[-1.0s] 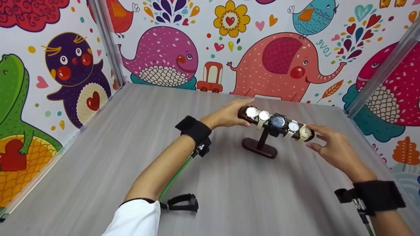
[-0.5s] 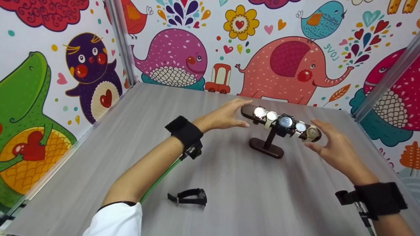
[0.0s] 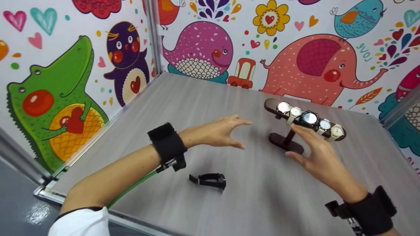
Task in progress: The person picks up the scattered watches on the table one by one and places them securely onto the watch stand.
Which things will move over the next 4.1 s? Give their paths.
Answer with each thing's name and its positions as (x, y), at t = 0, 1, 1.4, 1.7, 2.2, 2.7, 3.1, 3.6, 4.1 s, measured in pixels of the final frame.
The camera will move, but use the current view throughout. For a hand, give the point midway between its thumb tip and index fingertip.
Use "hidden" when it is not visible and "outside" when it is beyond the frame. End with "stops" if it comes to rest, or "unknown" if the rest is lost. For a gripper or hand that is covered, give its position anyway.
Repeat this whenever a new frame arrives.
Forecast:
black wristwatch with dark dial: (212, 181) (219, 181) (220, 181) (225, 175) (239, 159) (251, 142) (261, 135) (270, 134) (267, 117)
left hand: (248, 138) (219, 192) (221, 192) (226, 187) (241, 168) (255, 149) (265, 141) (273, 139) (270, 121)
right hand: (288, 143) (227, 187) (225, 189) (230, 185) (245, 170) (261, 156) (274, 150) (283, 148) (324, 135)

